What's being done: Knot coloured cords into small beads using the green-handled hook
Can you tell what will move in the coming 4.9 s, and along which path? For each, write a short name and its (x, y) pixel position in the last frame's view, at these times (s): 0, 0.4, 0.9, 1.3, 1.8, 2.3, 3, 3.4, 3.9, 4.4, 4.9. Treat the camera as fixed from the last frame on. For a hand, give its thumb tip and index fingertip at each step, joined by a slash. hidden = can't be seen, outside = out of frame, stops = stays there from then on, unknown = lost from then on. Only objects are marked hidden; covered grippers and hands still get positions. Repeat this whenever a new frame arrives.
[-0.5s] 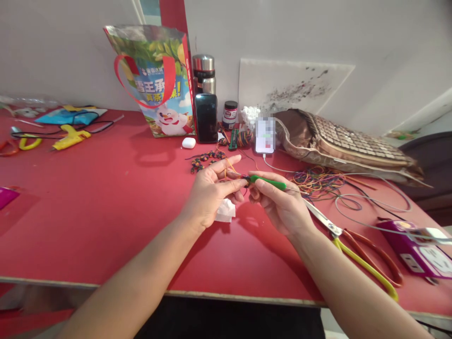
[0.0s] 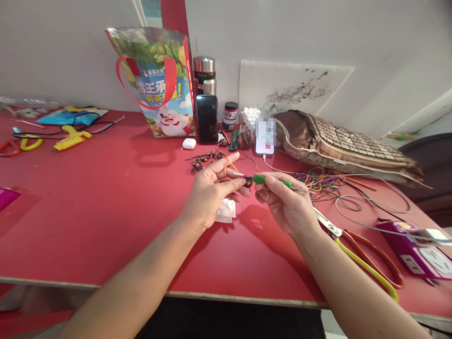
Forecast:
green-handled crochet hook: (271, 182) (273, 184) (273, 183) (266, 192) (268, 186) (272, 188) (277, 186) (280, 185) (282, 187) (285, 187) (272, 182)
multicoloured knotted cord bead with working cord: (248, 182) (252, 185) (250, 182) (248, 180) (247, 181) (247, 182) (244, 179) (242, 178) (237, 182) (239, 191) (250, 184)
left hand: (250, 179)/(240, 153) (259, 182)/(246, 148) (253, 179)/(238, 147) (253, 176)/(237, 146) (249, 177)/(240, 146) (250, 178)/(238, 147) (247, 175)/(233, 145) (245, 174)/(234, 143) (239, 180)/(238, 146) (241, 190)/(253, 158) (254, 182)/(252, 153)
right hand: (264, 177)/(259, 176) (274, 178)/(263, 180) (269, 177)/(260, 172) (257, 190)/(251, 172) (262, 188)/(258, 173) (265, 188)/(259, 176) (267, 183)/(264, 175) (270, 182)/(267, 176) (271, 185)/(269, 179) (276, 184)/(274, 183) (270, 176)/(261, 177)

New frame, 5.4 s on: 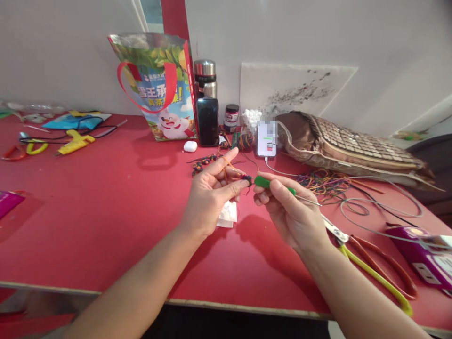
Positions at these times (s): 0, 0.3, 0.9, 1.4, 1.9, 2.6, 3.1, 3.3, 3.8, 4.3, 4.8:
green-handled crochet hook: (274, 186) (279, 194) (284, 196) (285, 195) (284, 196) (279, 199) (275, 198) (274, 190) (272, 201) (276, 189) (283, 190)
multicoloured knotted cord bead with working cord: (247, 181) (250, 186) (255, 187) (256, 186) (255, 184) (249, 185) (251, 186) (250, 185) (251, 187) (251, 188) (251, 198)
left hand: (254, 180)/(242, 149) (256, 184)/(245, 151) (256, 183)/(247, 151) (256, 182)/(246, 150) (259, 186)/(247, 149) (252, 179)/(242, 148) (255, 182)/(248, 154) (253, 184)/(248, 154) (257, 183)/(249, 155) (253, 186)/(250, 155) (256, 197)/(259, 188)
right hand: (271, 181)/(264, 176) (267, 191)/(258, 176) (269, 187)/(263, 184) (272, 185)/(265, 185) (268, 187)/(263, 179) (267, 193)/(257, 181) (259, 195)/(254, 179) (274, 184)/(259, 176) (258, 198)/(253, 179) (279, 178)/(260, 180) (281, 176)/(266, 190)

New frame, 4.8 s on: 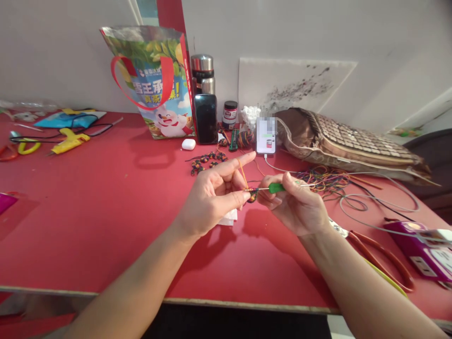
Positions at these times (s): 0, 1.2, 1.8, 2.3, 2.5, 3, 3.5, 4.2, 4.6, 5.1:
green-handled crochet hook: (284, 186) (284, 189) (302, 191) (302, 195) (300, 194) (301, 192) (300, 191) (304, 187) (304, 189) (293, 200)
left hand: (257, 194)/(260, 185) (258, 202)/(267, 174) (256, 202)/(250, 201) (251, 196)/(263, 177) (250, 196)/(257, 194) (252, 194)/(264, 180) (250, 194)/(263, 174) (253, 197)/(260, 180) (253, 196)/(258, 187) (250, 190)/(256, 177)
right hand: (282, 173)/(267, 187) (286, 175)/(268, 190) (295, 179)/(277, 190) (289, 184)/(274, 190) (287, 184)/(272, 188) (289, 181)/(274, 189) (285, 179)/(272, 187) (296, 175)/(283, 184) (292, 178)/(280, 186) (275, 190)/(267, 198)

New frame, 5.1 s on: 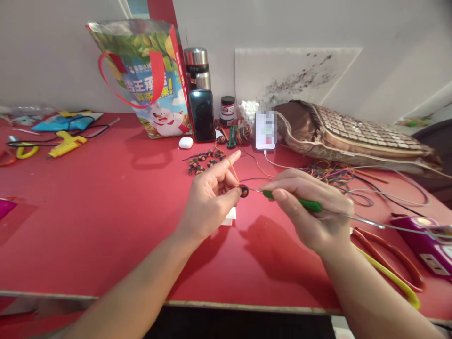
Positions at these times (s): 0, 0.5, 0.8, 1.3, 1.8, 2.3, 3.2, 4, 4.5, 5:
green-handled crochet hook: (292, 200) (300, 190) (300, 189) (291, 198) (296, 184) (284, 183) (297, 187) (272, 211) (254, 217) (274, 220)
left hand: (246, 189)/(253, 176) (249, 190)/(245, 195) (247, 192)/(248, 197) (247, 189)/(251, 159) (249, 190)/(255, 168) (250, 192)/(251, 151) (249, 194)/(259, 188) (240, 182)/(238, 156) (242, 178)/(239, 147) (240, 181)/(251, 155)
right hand: (272, 189)/(263, 198) (283, 179)/(271, 187) (286, 177)/(273, 186) (272, 186)/(263, 198) (284, 169)/(275, 183) (281, 165)/(271, 187) (283, 174)/(276, 181) (252, 203)/(242, 194) (239, 206)/(233, 188) (255, 208)/(245, 200)

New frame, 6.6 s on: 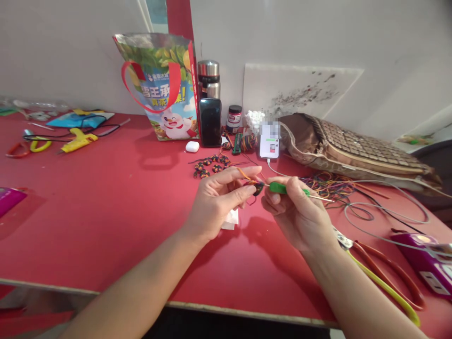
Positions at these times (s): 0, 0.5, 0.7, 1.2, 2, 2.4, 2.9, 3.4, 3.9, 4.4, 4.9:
green-handled crochet hook: (288, 190) (281, 193) (287, 196) (276, 188) (275, 196) (274, 195) (275, 192) (283, 195) (280, 192) (276, 201) (278, 196)
multicoloured knotted cord bead with working cord: (258, 188) (251, 192) (258, 199) (251, 186) (251, 190) (251, 191) (252, 189) (255, 192) (256, 188) (254, 189) (251, 188)
left hand: (259, 187)/(259, 170) (257, 187)/(252, 164) (265, 195)/(258, 167) (254, 183)/(248, 170) (263, 189)/(249, 166) (263, 189)/(246, 163) (258, 184)/(244, 158) (268, 193)/(252, 160) (258, 184)/(248, 157) (260, 185)/(250, 160) (254, 184)/(243, 159)
right hand: (287, 177)/(269, 183) (279, 186)/(274, 197) (284, 189)/(275, 194) (272, 179)/(263, 184) (269, 188)/(263, 190) (268, 185)/(262, 188) (272, 181)/(264, 188) (272, 190)/(265, 190) (278, 183)/(265, 182) (267, 197)/(257, 181) (274, 189)/(260, 181)

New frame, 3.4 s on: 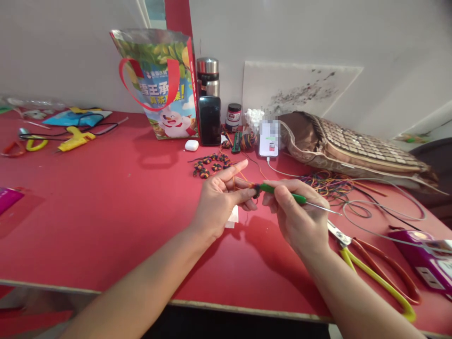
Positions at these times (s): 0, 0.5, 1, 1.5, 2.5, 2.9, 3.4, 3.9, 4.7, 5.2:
green-handled crochet hook: (283, 193) (280, 190) (276, 199) (278, 193) (282, 192) (286, 192) (295, 193) (299, 192) (280, 187) (281, 189)
multicoloured knotted cord bead with working cord: (256, 190) (256, 186) (254, 188) (252, 187) (248, 184) (246, 184) (246, 190) (248, 197) (253, 183) (254, 183)
left hand: (269, 191)/(252, 158) (259, 183)/(248, 155) (261, 184)/(250, 158) (254, 182)/(243, 158) (250, 181)/(241, 155) (251, 180)/(241, 155) (253, 188)/(251, 161) (252, 196)/(248, 192) (257, 179)/(251, 155) (258, 180)/(247, 155)
right hand: (273, 188)/(265, 188) (278, 181)/(265, 180) (268, 195)/(257, 179) (274, 187)/(261, 180) (280, 183)/(267, 178) (282, 182)/(269, 180) (289, 181)/(278, 182) (295, 182)/(282, 186) (283, 172)/(266, 174) (282, 176)/(267, 175)

